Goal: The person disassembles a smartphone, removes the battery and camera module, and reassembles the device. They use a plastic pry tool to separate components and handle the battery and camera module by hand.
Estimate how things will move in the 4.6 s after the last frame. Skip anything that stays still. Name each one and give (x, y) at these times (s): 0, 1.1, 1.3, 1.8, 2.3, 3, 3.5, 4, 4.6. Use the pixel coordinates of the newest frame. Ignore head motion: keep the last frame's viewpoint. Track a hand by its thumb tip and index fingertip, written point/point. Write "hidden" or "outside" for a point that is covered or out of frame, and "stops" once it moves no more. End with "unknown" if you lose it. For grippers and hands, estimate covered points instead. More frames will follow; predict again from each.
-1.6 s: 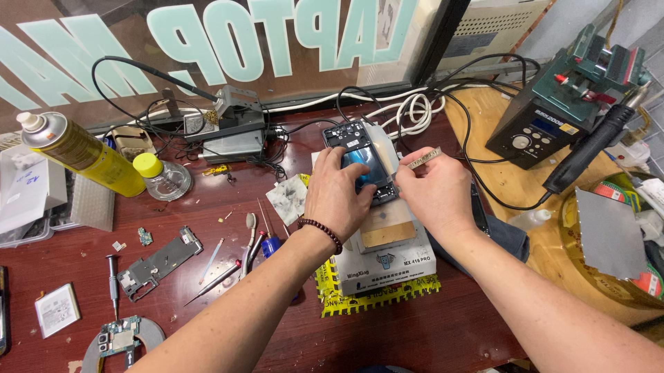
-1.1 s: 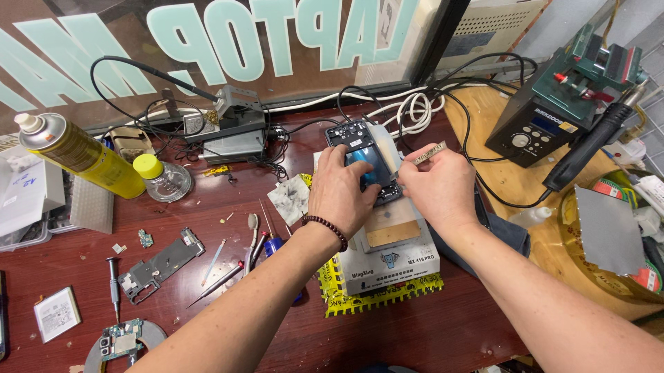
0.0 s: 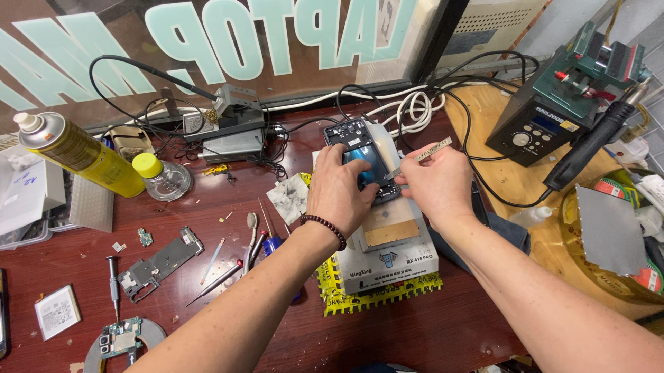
flat metal pry tool: (419, 159) (416, 163) (414, 162) (415, 166) (415, 167) (387, 136) (329, 208) (298, 246) (305, 262)
blue plastic film: (359, 164) hidden hidden hidden (349, 157) (221, 199) (236, 315) (234, 310) (234, 310)
silver phone battery: (57, 312) (57, 312) (57, 312) (57, 312) (57, 312) (57, 312) (57, 312) (57, 312) (72, 276)
left hand: (373, 191)/(366, 167) (374, 184)/(371, 174) (371, 184)/(369, 176) (356, 170)/(354, 170) (325, 150)/(324, 154) (195, 189)/(193, 193) (233, 286)/(226, 280) (138, 288)/(131, 289) (80, 273)/(75, 275)
right hand: (407, 162)/(402, 163) (402, 163)/(398, 166) (399, 163)/(395, 165) (397, 167)/(394, 167) (396, 167)/(392, 169) (364, 146)/(357, 144) (320, 241)/(317, 237) (311, 246)/(315, 239) (258, 221)/(258, 210)

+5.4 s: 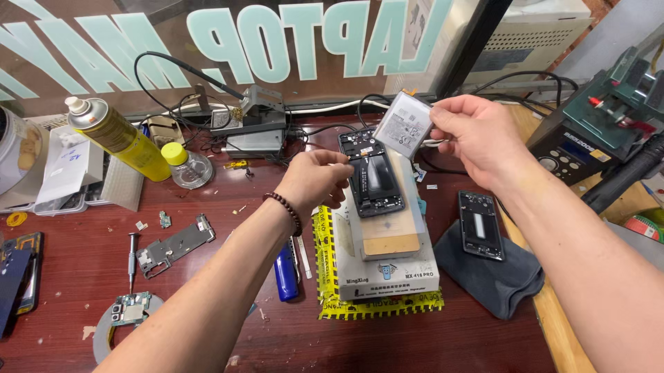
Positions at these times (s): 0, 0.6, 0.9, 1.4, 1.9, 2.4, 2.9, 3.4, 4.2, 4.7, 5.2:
silver phone battery: (405, 124) (372, 157) (371, 173) (374, 177) (374, 178) (376, 175) (380, 184) (385, 189) (384, 197) stops
black phone frame with ribbon cable: (371, 173) (371, 173) (371, 173) (371, 173) (371, 173) (373, 167) (378, 177) (383, 181) (382, 190) stops
left hand: (351, 170)/(350, 165) (362, 195)/(356, 191) (348, 190)/(348, 186) (349, 186)/(342, 185) (350, 189)/(340, 185) (358, 174)/(352, 175) (358, 181)/(354, 181) (365, 181)/(360, 181) (365, 203)/(355, 195) (366, 203)/(354, 196) (363, 184)/(351, 193)
right hand: (435, 111)/(433, 111) (382, 141)/(382, 144) (377, 155)/(375, 156) (375, 160)/(371, 158) (376, 162)/(374, 153) (387, 172)/(388, 154) (396, 179)/(399, 171) (410, 207)/(405, 195) (401, 196)/(405, 184) (399, 201)/(404, 188) (392, 181)/(400, 183)

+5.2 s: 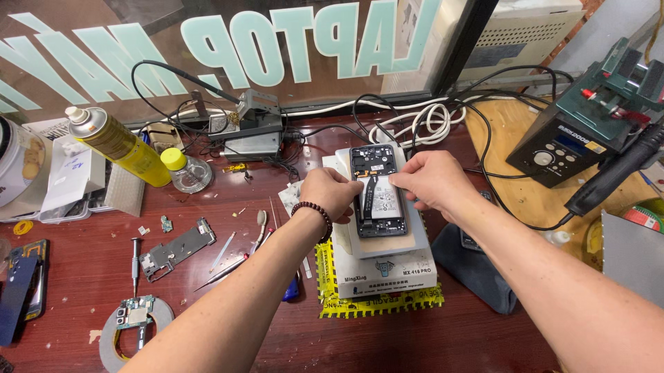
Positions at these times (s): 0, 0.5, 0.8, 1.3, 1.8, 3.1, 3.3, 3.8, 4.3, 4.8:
silver phone battery: (379, 197) (378, 197) (375, 197) (372, 195) (367, 194) (371, 188) (394, 143) (382, 146) (339, 193) (344, 206)
left hand: (362, 184)/(350, 193) (360, 191)/(351, 198) (359, 192)/(350, 199) (356, 197)/(347, 194) (346, 198)/(338, 178) (360, 198)/(352, 165) (350, 187)/(347, 161) (363, 143)/(366, 134) (326, 182)/(338, 176) (333, 196)/(342, 187)
right hand: (391, 180)/(399, 181) (393, 184)/(398, 181) (392, 185)/(396, 183) (387, 204)/(392, 180) (382, 204)/(381, 164) (380, 184)/(379, 163) (409, 140)/(405, 129) (419, 160)/(416, 113) (394, 194)/(388, 180) (391, 191)/(393, 180)

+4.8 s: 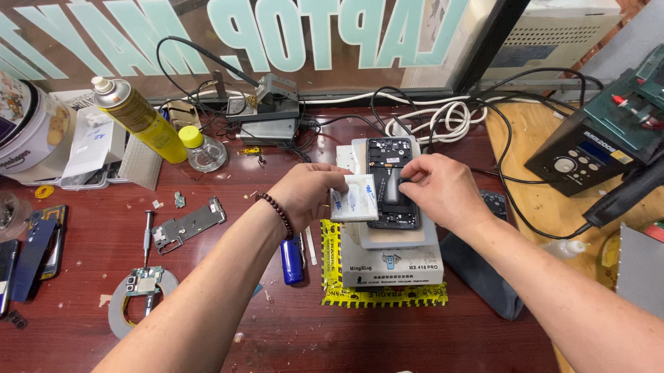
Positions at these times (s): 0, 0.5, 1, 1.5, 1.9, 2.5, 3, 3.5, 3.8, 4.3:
silver phone battery: (354, 198) (356, 199) (355, 198) (356, 195) (339, 173) (345, 177) (350, 182) (350, 185) (361, 172) (405, 152)
left hand: (344, 187)/(353, 179) (347, 189)/(355, 181) (345, 188)/(352, 181) (346, 184)/(353, 177) (325, 164)/(335, 158) (331, 169)/(340, 163) (338, 174)/(347, 167) (337, 175)/(347, 170) (345, 166)/(347, 158) (382, 144)/(393, 147)
right hand: (403, 188)/(406, 177) (412, 177)/(399, 162) (410, 172)/(400, 157) (414, 173)/(407, 152) (468, 148)/(457, 142) (410, 171)/(409, 174) (408, 173)/(409, 172) (415, 167)/(420, 176) (468, 140)/(480, 146) (428, 163)/(422, 142)

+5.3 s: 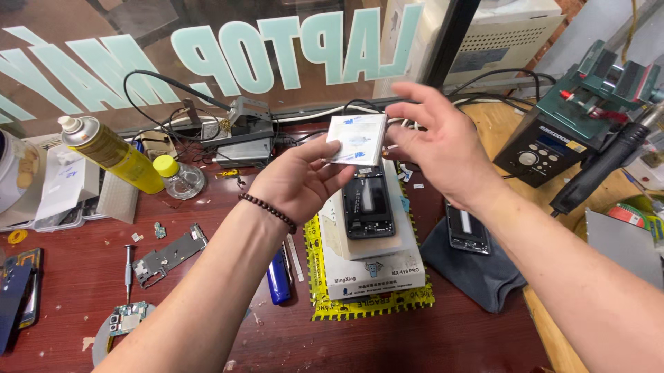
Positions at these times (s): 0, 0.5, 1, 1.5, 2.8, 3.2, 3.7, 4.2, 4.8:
silver phone battery: (356, 140) (351, 150) (323, 153) (310, 156) (330, 165) (354, 173) (340, 171) (318, 163) (295, 153)
left hand: (335, 140)/(344, 137) (317, 125)/(360, 140) (289, 136)/(325, 148) (287, 141)/(316, 155) (309, 147)/(335, 160) (329, 155)/(355, 164) (319, 140)/(343, 161) (283, 140)/(340, 151) (258, 140)/(306, 145)
right hand: (395, 130)/(394, 93) (354, 125)/(338, 112) (341, 158)/(338, 151) (403, 204)/(391, 193) (327, 164)/(326, 163) (336, 145)/(333, 144) (341, 163)/(349, 163) (368, 101)/(372, 103) (324, 126)/(307, 67)

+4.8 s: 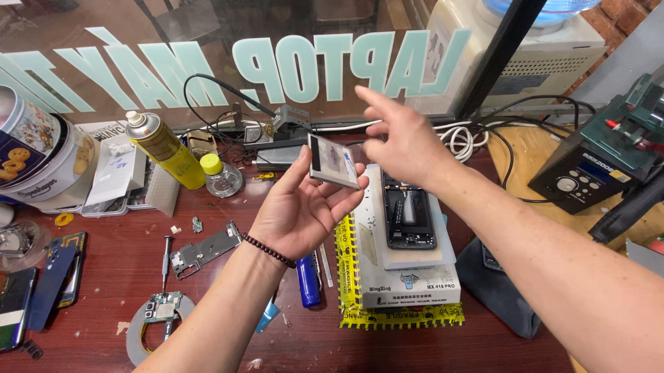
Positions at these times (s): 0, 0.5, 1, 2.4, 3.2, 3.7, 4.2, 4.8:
silver phone battery: (334, 162) (321, 158) (322, 156) (312, 157) (428, 168) (398, 199) (395, 210) (397, 212)
left hand: (302, 146)/(345, 154) (298, 145)/(324, 153) (302, 143)/(325, 153) (325, 164)/(309, 149) (403, 216)/(392, 220) (383, 229)/(375, 225) (376, 214)/(368, 210) (378, 218)/(369, 209)
right hand: (364, 138)/(354, 81) (344, 174)/(339, 168) (348, 172)/(339, 167) (338, 138)/(340, 150) (453, 165)/(450, 155) (418, 188)/(412, 180) (410, 200)/(405, 188) (409, 203)/(405, 190)

